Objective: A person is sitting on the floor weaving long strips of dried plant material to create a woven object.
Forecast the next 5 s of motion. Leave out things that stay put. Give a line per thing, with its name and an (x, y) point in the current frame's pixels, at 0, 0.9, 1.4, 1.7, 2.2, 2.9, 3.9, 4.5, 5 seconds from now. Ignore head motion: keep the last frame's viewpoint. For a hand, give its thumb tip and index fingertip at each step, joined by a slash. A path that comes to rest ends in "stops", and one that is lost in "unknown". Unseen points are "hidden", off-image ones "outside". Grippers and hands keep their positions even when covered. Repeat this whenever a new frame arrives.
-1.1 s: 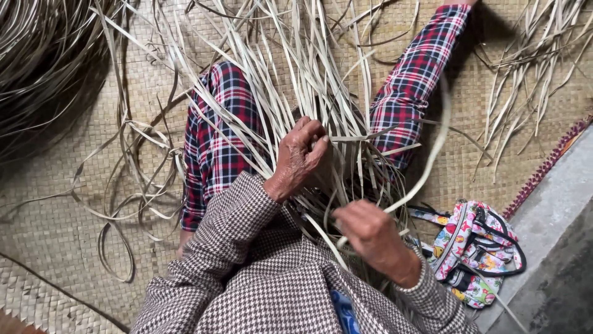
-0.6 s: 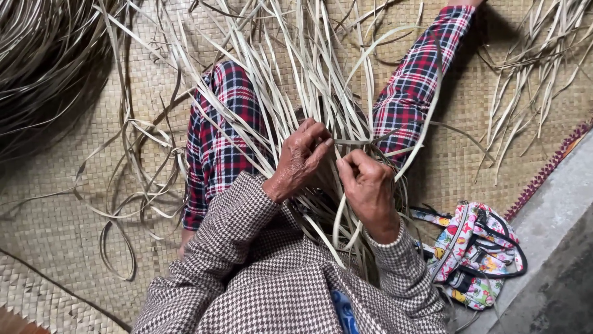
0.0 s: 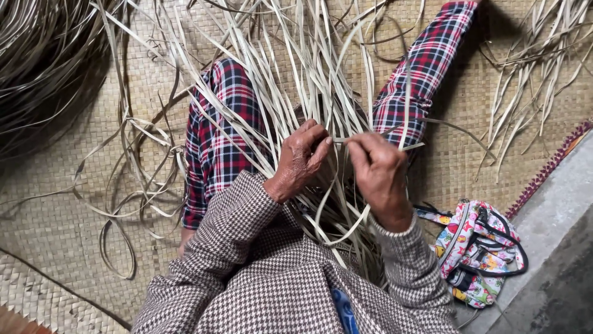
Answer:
right hand: (350, 141)/(346, 146) (349, 138)/(347, 141) (339, 167)/(340, 167) (342, 177)/(345, 177) (337, 167)/(342, 154) (342, 155)/(337, 163) (356, 139)/(352, 139) (358, 118)/(356, 116) (336, 115)/(349, 124)

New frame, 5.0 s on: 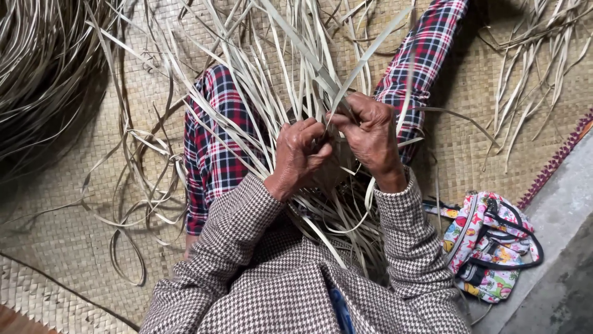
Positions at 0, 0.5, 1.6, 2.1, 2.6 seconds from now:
right hand: (322, 117)/(336, 124) (353, 151)/(352, 152) (363, 146)/(360, 140) (354, 137)/(359, 135) (355, 136)/(358, 136)

